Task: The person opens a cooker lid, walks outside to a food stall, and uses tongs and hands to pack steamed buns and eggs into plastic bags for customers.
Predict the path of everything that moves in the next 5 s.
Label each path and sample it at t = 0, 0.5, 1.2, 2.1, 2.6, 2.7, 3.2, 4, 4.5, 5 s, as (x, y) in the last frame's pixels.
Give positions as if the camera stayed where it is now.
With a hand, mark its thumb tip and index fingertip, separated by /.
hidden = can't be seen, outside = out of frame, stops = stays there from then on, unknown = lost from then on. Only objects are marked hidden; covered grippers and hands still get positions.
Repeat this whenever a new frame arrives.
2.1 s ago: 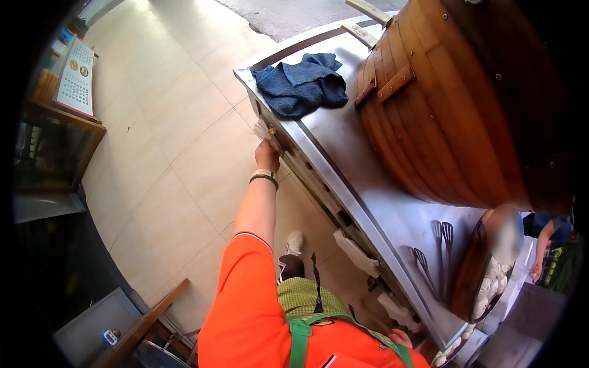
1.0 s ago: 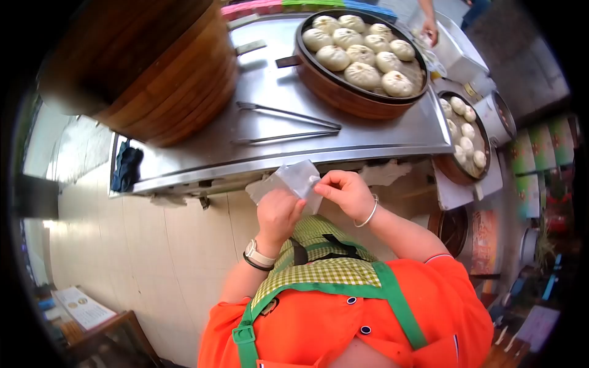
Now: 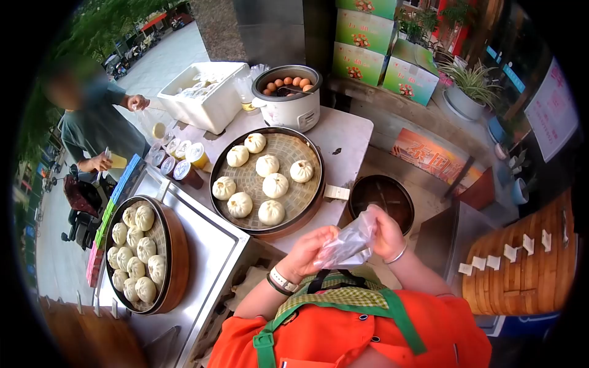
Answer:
small clear plastic bag: (348, 243) (321, 217) (289, 147) (276, 113) (255, 151) (249, 163) (250, 286) (159, 156) (155, 145) (153, 154)
brown egg: hidden hidden hidden (279, 104) (256, 143) (251, 156) (250, 297) (167, 182) (153, 161) (151, 167)
metal ladle: (293, 91) (293, 91) (301, 82) (296, 82) (301, 95) (296, 95) (296, 95) hidden hidden hidden
left hand: (321, 239)/(332, 239) (335, 186)/(344, 189) (310, 94)/(306, 93) (283, 71)/(290, 70) (255, 105)/(260, 104) (243, 123)/(248, 120) (209, 322)/(212, 308) (128, 283)/(132, 276) (134, 302)/(135, 297) (137, 304)/(138, 300)
right hand: (367, 213)/(373, 218) (325, 101)/(322, 88) (320, 55)/(322, 56) (329, 48)/(328, 44) (326, 79)/(316, 72) (319, 88)/(308, 75) (201, 311)/(187, 301) (86, 162)/(87, 159) (114, 147)/(114, 146) (115, 148)/(115, 145)

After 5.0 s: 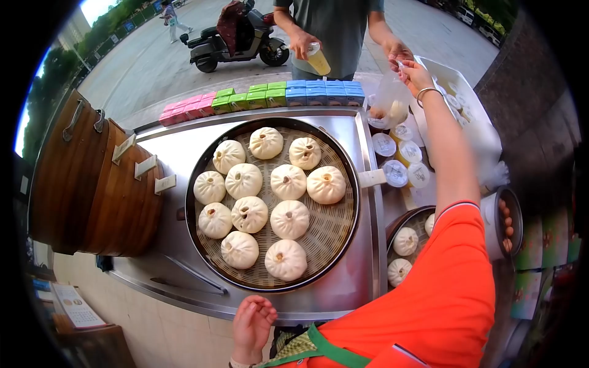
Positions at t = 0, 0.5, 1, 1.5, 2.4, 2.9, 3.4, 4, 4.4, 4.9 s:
small clear plastic bag: (384, 99) (375, 71) stops
brown egg: (376, 112) (368, 83) stops
clear plastic cup bag: hidden hidden hidden hidden (120, 293) (129, 298) (109, 319) (106, 308) (191, 308) (227, 151)
left hand: (251, 305)/(258, 301) (201, 339)/(210, 346) (132, 312)/(135, 310) (128, 289)/(131, 289) (120, 294)/(124, 297) (129, 303)/(133, 305) (110, 325)/(111, 326) (116, 319)/(116, 315) (165, 319)/(168, 309) (187, 121)/(202, 123)
right hand: (399, 66)/(399, 62) (369, 229)/(360, 224) (177, 363)/(179, 362) (151, 334)/(154, 332) (149, 338)/(152, 334) (152, 342)/(155, 339) (108, 310)/(112, 312) (119, 323)/(122, 323) (204, 271)/(200, 276) (253, 137)/(252, 139)

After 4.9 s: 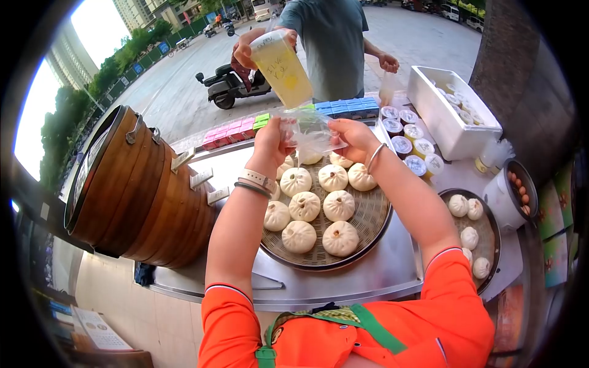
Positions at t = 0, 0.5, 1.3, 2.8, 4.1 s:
clear plastic cup bag: (310, 134) (311, 130) (290, 145) (309, 130) (393, 138)
sealed cup of yellow drink: (282, 69) (282, 69) (300, 145) (310, 134) (390, 142)
metal tongs: (265, 282) (265, 282) (265, 282) (265, 282) (378, 248)
left hand: (279, 117)/(290, 119) (268, 104)/(280, 109) (253, 106)/(261, 105) (193, 252)/(195, 247) (313, 323)/(322, 323)
right hand: (328, 123)/(327, 125) (324, 97)/(322, 98) (315, 77)/(313, 71) (301, 72)/(304, 74) (388, 299)/(408, 277)

